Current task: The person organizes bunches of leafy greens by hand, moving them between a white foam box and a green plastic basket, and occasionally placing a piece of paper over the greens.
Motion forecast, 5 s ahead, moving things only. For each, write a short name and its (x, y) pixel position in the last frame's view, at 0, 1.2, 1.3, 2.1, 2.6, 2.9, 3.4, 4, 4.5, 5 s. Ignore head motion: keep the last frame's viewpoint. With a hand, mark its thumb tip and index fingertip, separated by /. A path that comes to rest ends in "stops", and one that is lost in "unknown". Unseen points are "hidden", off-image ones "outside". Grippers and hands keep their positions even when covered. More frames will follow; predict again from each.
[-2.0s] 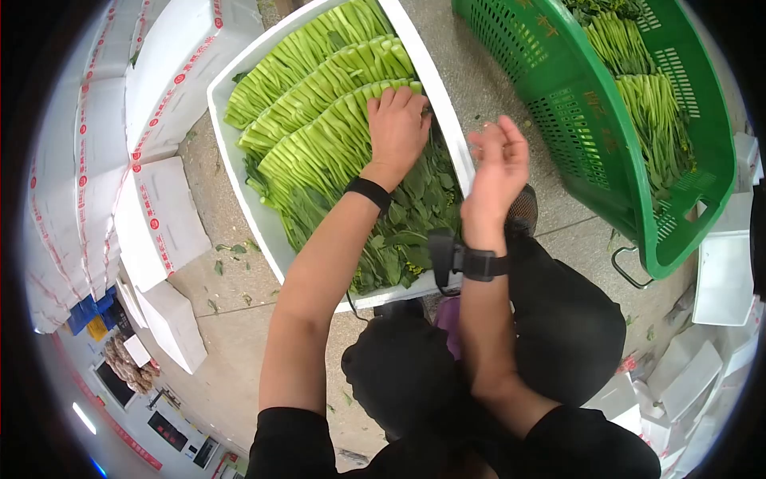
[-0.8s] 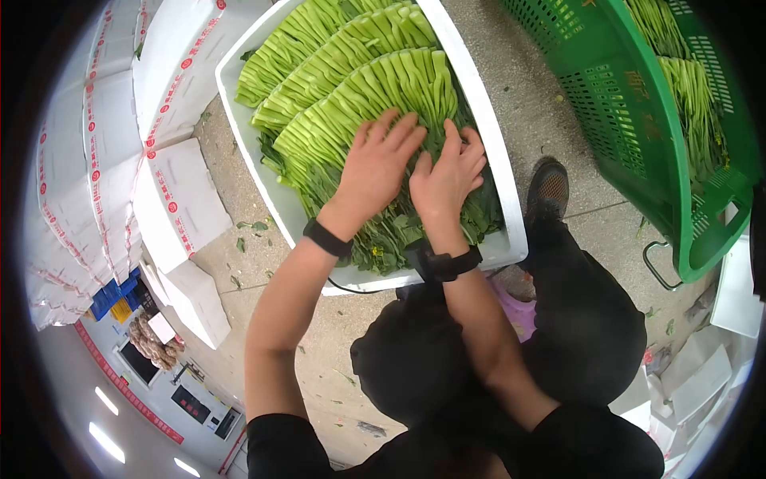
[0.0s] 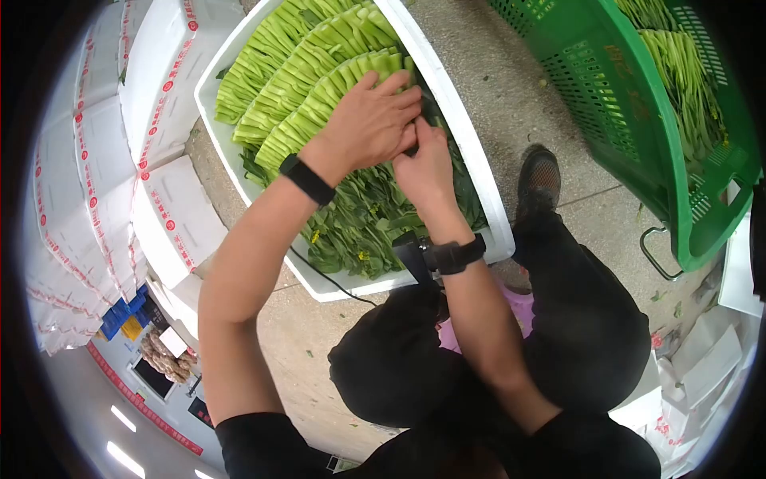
large fan-shaped bunch of choy sum: (353, 141) (346, 151) (340, 162) (305, 190) (304, 194) (297, 195) (288, 201) (269, 212) (274, 193) (149, 367)
left hand: (411, 128)/(414, 104) (392, 129)/(400, 106) (322, 142)/(313, 117) (279, 174)/(271, 174) (225, 287)/(216, 286) (306, 216)/(301, 218) (302, 198)/(306, 198) (273, 200)/(284, 191) (300, 217)/(309, 200) (260, 445)/(258, 370)
right hand: (396, 150)/(410, 116) (365, 173)/(406, 129) (366, 171)/(402, 134) (350, 163)/(399, 127) (355, 161)/(403, 129) (360, 160)/(388, 136) (354, 157)/(355, 155) (334, 160)/(345, 155) (347, 197)/(364, 164) outside/(450, 387)

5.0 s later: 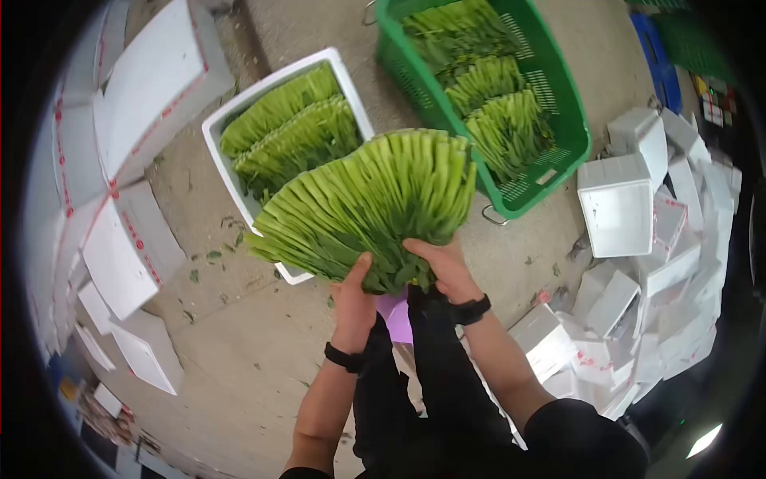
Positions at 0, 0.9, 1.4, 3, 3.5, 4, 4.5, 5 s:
large fan-shaped bunch of choy sum: (373, 206) (486, 75) (498, 64) (493, 66) (499, 68) (497, 67) (490, 70) (490, 70)
left hand: (367, 258)/(355, 241) (483, 104)/(465, 105) (501, 89)/(503, 68) (484, 77)/(490, 62) (496, 99)/(504, 75) (497, 119)/(496, 96) (493, 124)/(491, 101) (483, 124)/(482, 103)
right hand: (407, 244)/(413, 218) (522, 88)/(524, 86) (533, 73)/(539, 65) (503, 56)/(503, 52) (585, 73)/(591, 64) (511, 73)/(521, 58) (533, 73)/(539, 64) (523, 66)/(524, 65)

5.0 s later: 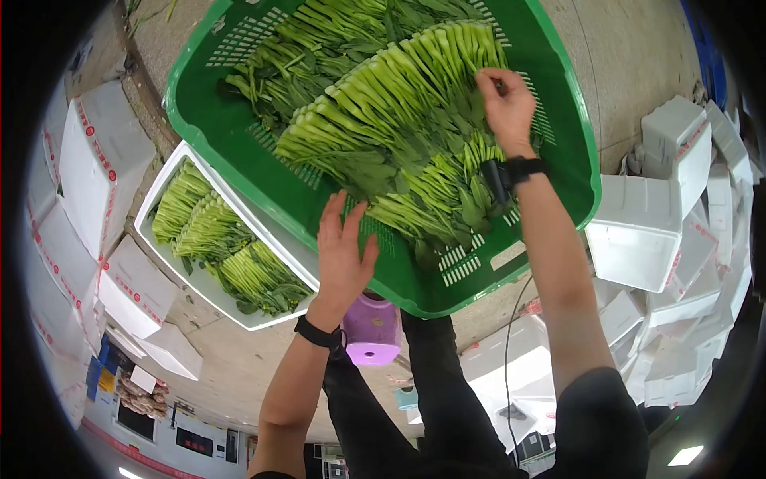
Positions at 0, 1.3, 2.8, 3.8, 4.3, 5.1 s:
left hand: (367, 237)/(363, 203) (254, 313)/(255, 310) (255, 305)/(250, 301) (288, 271)/(290, 263) (284, 271)/(284, 258) (218, 290)/(212, 285)
right hand: (480, 76)/(484, 73) (241, 262)/(232, 252) (281, 286)/(281, 277) (293, 285)/(292, 271) (292, 277)/(302, 263) (293, 279)/(303, 264)

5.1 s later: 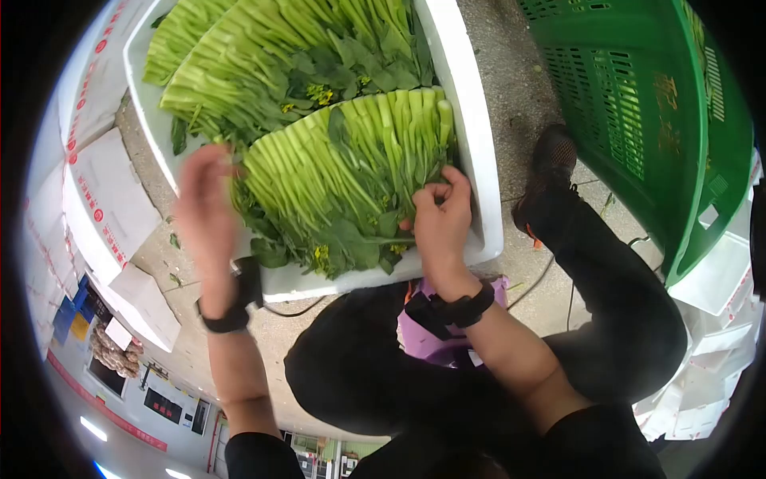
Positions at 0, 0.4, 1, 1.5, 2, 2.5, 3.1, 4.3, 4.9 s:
bunch of choy sum with yellow flowers: (353, 180) (342, 194) (345, 185) (336, 200) (327, 211) (314, 210) (287, 225) (323, 209) (314, 167)
left hand: (225, 178)/(214, 158) (277, 264)/(243, 243) (287, 224)/(271, 219) (300, 240)/(269, 201) (308, 256)/(308, 218) (276, 264)/(283, 229) (253, 238)/(226, 224) (295, 224)/(270, 224) (238, 184)/(260, 181)
right hand: (419, 194)/(440, 171) (402, 208)/(448, 170) (397, 199)/(442, 155) (400, 187)/(379, 156) (394, 205)/(359, 196) (364, 199)/(333, 185) (301, 208)/(292, 184) (416, 220)/(445, 187) (360, 170)/(370, 151)

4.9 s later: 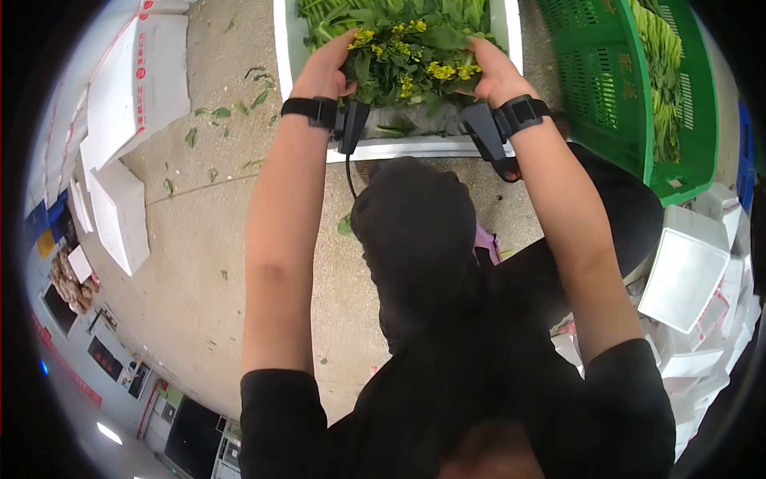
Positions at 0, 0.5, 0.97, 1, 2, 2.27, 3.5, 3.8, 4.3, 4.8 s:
bunch of choy sum with yellow flowers: (413, 48) (408, 76) (408, 61) (412, 65) (435, 48) (423, 26) (722, 135) (691, 127) (676, 136) (688, 150)
left hand: (362, 32)/(362, 49) (376, 69)/(382, 78) (387, 51)/(398, 53) (388, 52)/(399, 54) (434, 58)/(411, 69) (430, 39)/(415, 40) (719, 162)/(705, 118) (687, 160)/(668, 127) (685, 170)/(661, 152) (680, 175)/(685, 165)
right hand: (457, 44)/(452, 51) (473, 66)/(452, 73) (451, 47)/(455, 57) (454, 52)/(457, 60) (485, 58)/(476, 60) (479, 31)/(463, 36) (722, 156)/(718, 141) (690, 154)/(688, 136) (681, 147)/(687, 134) (664, 156)/(666, 156)

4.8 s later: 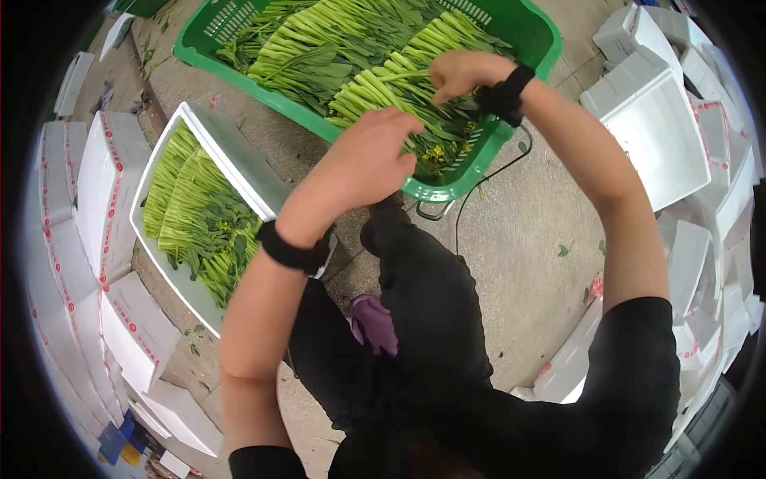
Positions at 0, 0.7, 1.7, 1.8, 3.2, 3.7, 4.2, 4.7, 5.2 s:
bunch of choy sum with yellow flowers: (413, 90) (423, 83) (429, 84) (430, 83) (414, 82) stops
single leafy choy sum stalk: hidden hidden hidden hidden (451, 127) (476, 99) (410, 128) hidden hidden
left hand: (409, 146)/(416, 118) (429, 123)/(458, 99) (433, 95)/(439, 76) (431, 96)/(442, 76) (430, 133)/(417, 141) (245, 225)/(248, 230) (218, 335)/(224, 337) (226, 357)/(231, 359) (227, 354)/(231, 355)
right hand: (442, 111)/(453, 103) (469, 93)/(483, 90) (457, 141)/(450, 142) (454, 143)/(447, 144) (455, 105)/(470, 110) (478, 90)/(471, 98) (429, 117)/(422, 115) (393, 151)/(401, 146) (386, 114)/(400, 114)

